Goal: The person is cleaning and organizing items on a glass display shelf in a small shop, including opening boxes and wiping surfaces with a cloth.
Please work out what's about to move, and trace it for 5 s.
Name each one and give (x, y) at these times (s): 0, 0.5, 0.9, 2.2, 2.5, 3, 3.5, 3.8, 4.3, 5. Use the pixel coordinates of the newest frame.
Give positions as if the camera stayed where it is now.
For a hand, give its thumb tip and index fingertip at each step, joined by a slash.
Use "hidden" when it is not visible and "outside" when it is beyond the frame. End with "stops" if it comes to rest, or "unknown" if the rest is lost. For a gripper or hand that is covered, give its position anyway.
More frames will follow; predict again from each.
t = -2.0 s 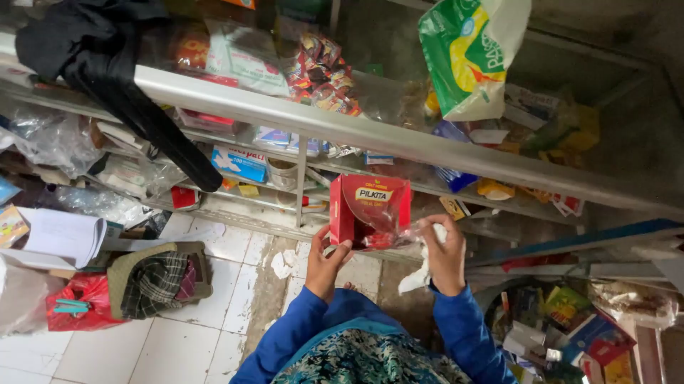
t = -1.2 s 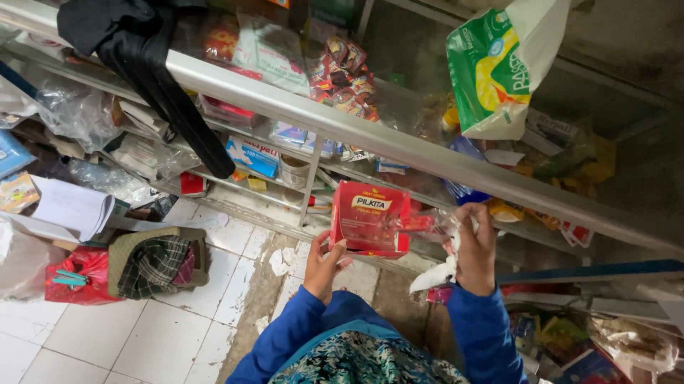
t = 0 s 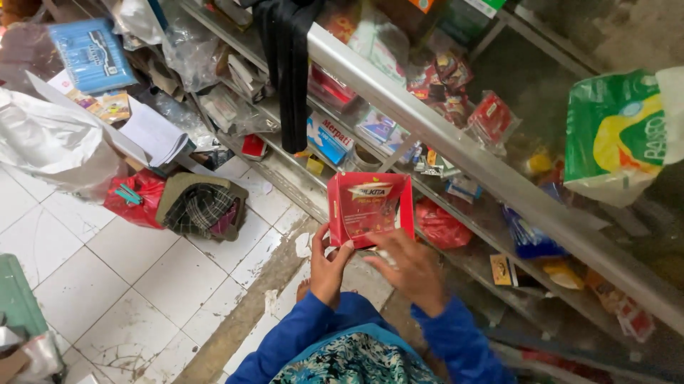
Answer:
red Pilkita cardboard box: (370, 210) (357, 213) (331, 202) (337, 238) (350, 226) (358, 228) (375, 233) (368, 237) (372, 243) (356, 234)
crumpled white tissue: hidden hidden hidden hidden hidden (368, 231) (541, 181) (469, 219) (379, 266) (396, 261)
large bundle of red sachets: hidden hidden hidden (329, 239) (341, 232) (357, 233) (515, 125) stops
small stack of red sachets: hidden hidden hidden (340, 267) (349, 260) (361, 259) (370, 250) (366, 253) (380, 259) (450, 93)
left hand: (356, 241)/(327, 222) (343, 246)/(313, 222) (327, 236)/(294, 213) (301, 261)/(293, 238) (318, 253)/(305, 230) (321, 243)/(317, 225) (328, 241)/(328, 227) (330, 245)/(325, 226) (333, 252)/(331, 237) (319, 226)/(322, 210)
right hand: (364, 257)/(368, 236) (370, 237)/(367, 230) (339, 216)/(341, 212) (354, 164)/(347, 150) (328, 244)/(340, 212) (356, 238)/(364, 220) (532, 122)/(548, 117) (396, 242)/(397, 223) (392, 257)/(394, 251) (390, 244)/(397, 237)

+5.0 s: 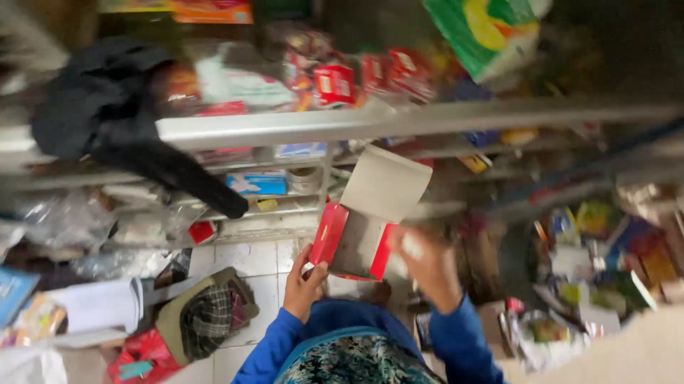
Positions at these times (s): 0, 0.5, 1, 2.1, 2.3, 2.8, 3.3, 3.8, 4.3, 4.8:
red Pilkita cardboard box: (356, 240) (473, 290) (523, 346) (542, 344) (565, 347) (578, 309) (553, 295) (549, 288) (537, 284) (502, 258)
crumpled white tissue: (410, 246) (452, 294) hidden hidden hidden hidden hidden hidden hidden hidden
left hand: (323, 262)/(313, 245) (449, 319)/(453, 274) (505, 358)/(517, 317) (527, 340)/(529, 300) (555, 342)/(544, 306) (560, 337)/(526, 271) (509, 275)/(496, 268) (529, 283)/(493, 264) (513, 297)/(497, 256) (471, 282)/(461, 248)
right hand: (394, 237)/(394, 227) (467, 299)/(464, 296) outside/(529, 373) (556, 383)/(560, 370) (557, 372)/(555, 366) (542, 344)/(537, 327) (524, 329)/(524, 313) (521, 325)/(523, 306) (524, 290)/(524, 275) (515, 274)/(509, 271)

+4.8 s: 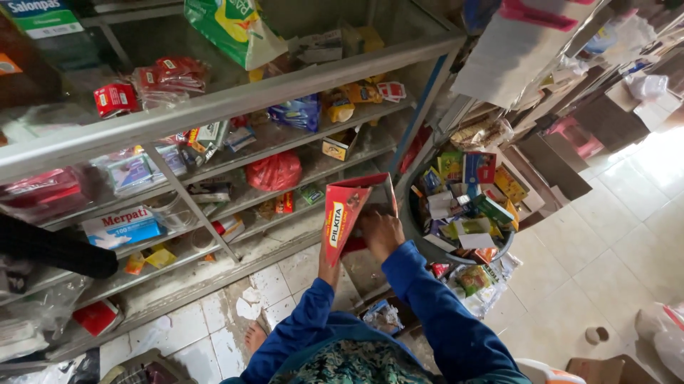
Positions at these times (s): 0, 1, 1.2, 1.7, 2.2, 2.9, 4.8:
red Pilkita cardboard box: (358, 215) (352, 211) (342, 210) (309, 226) (240, 254) (99, 343) (30, 350)
crumpled white tissue: hidden hidden (356, 216) (372, 197) (290, 118) (217, 53) (217, 53)
long black cloth: (53, 247) (53, 247) (53, 247) (53, 247) (53, 247) outside hidden
left hand: (337, 246)/(327, 222) (331, 236)/(327, 224) (321, 237)/(323, 229) (289, 253)/(278, 240) (217, 279)/(249, 280) outside/(80, 380) outside/(29, 361)
right hand: (365, 222)/(364, 224) (366, 217)/(358, 209) (350, 219)/(342, 210) (367, 190)/(365, 159) (265, 98)/(244, 70) (74, 269)/(82, 254) unknown

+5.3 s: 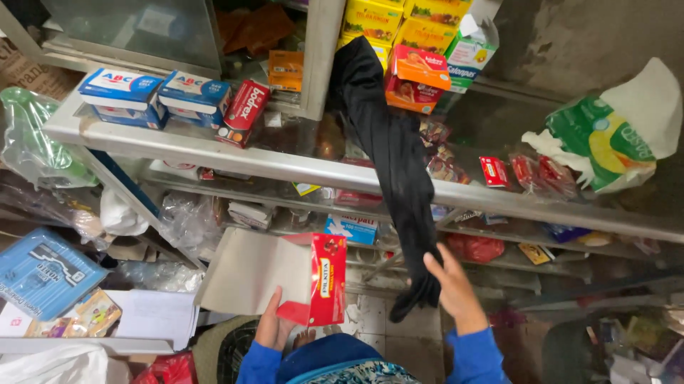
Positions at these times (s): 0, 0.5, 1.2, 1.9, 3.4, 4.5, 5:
red Pilkita cardboard box: (308, 278) (314, 275) (285, 270) (337, 256) (357, 299) (325, 255) (358, 291)
long black cloth: (393, 165) (393, 137) (405, 117) (392, 157) (388, 161) (386, 166) (376, 161)
left hand: (279, 290)/(297, 292) (288, 286)/(308, 293) (261, 286)/(283, 288) (312, 269)/(336, 284) (332, 263)/(340, 258) (317, 254)/(335, 251) (336, 263)/(328, 259)
right hand: (429, 257)/(433, 242) (403, 151)/(427, 130) (447, 103)/(438, 66) (362, 244)/(363, 215) (380, 232)/(365, 223) (369, 261)/(361, 237) (382, 215)/(389, 205)

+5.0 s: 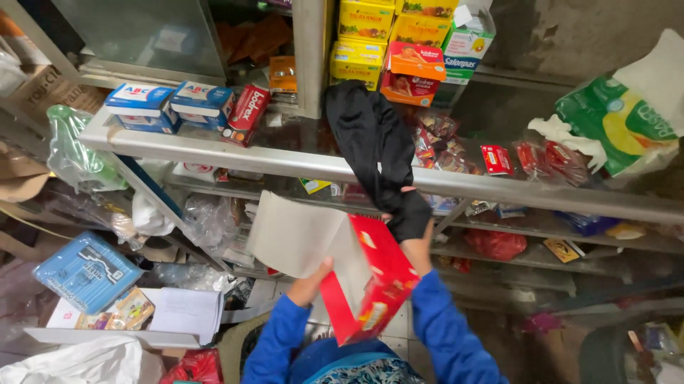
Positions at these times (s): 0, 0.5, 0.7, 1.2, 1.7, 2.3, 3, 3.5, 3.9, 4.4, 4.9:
red Pilkita cardboard box: (363, 277) (342, 279) (347, 277) (348, 259) (344, 257) (306, 290) (292, 277) (329, 272) (355, 253) (319, 247) (321, 246)
long black cloth: (374, 147) (375, 150) (375, 151) (373, 149) (372, 142) (358, 132) (361, 135) (357, 126) (355, 138) (357, 136) (351, 130)
left hand: (340, 249)/(336, 247) (336, 259)/(340, 229) (336, 256)/(334, 216) (351, 247)/(308, 207) (341, 258)/(305, 220) (289, 281)/(257, 257) (281, 266)/(255, 247) (325, 266)/(293, 235) (305, 231)/(309, 235) (300, 237)/(286, 229) (312, 251)/(296, 241)
right hand: (385, 202)/(392, 193) (385, 217)/(369, 216) (412, 197)/(400, 198) (355, 242)/(343, 235) (402, 158)/(409, 130) (361, 114)/(356, 88) (373, 234)/(381, 228) (364, 236)/(358, 224) (311, 282)/(310, 274) (393, 275)/(388, 267) (317, 271)/(328, 235)

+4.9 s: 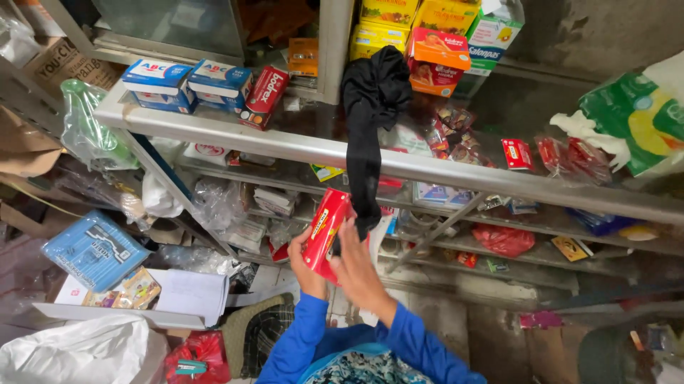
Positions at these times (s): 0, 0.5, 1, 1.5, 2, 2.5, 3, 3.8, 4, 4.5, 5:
red Pilkita cardboard box: (333, 235) (339, 233) (327, 231) (338, 240) (341, 248) (335, 242) (325, 232) (332, 226) (331, 226) (345, 241) (313, 255)
long black cloth: (371, 117) (372, 117) (371, 116) (372, 116) (371, 118) (370, 120) (390, 141) (372, 120) (372, 123) (370, 114) (369, 121)
left hand: (325, 240)/(309, 229) (337, 242)/(314, 231) (320, 236)/(303, 229) (332, 246)/(313, 233) (325, 244)/(316, 233) (309, 236)/(308, 229) (305, 256)/(327, 256) (336, 259)/(354, 255) (332, 256)/(345, 252) (327, 266)/(343, 270) (320, 266)/(348, 267)
right hand: (332, 259)/(343, 224) (335, 257)/(336, 226) (339, 270)/(335, 243) (355, 223)/(353, 207) (354, 224)/(348, 211) (373, 251)/(363, 244) (460, 234)/(474, 220) (345, 256)/(338, 241) (355, 280)/(348, 264) (370, 233)/(362, 224) (341, 268)/(330, 259)

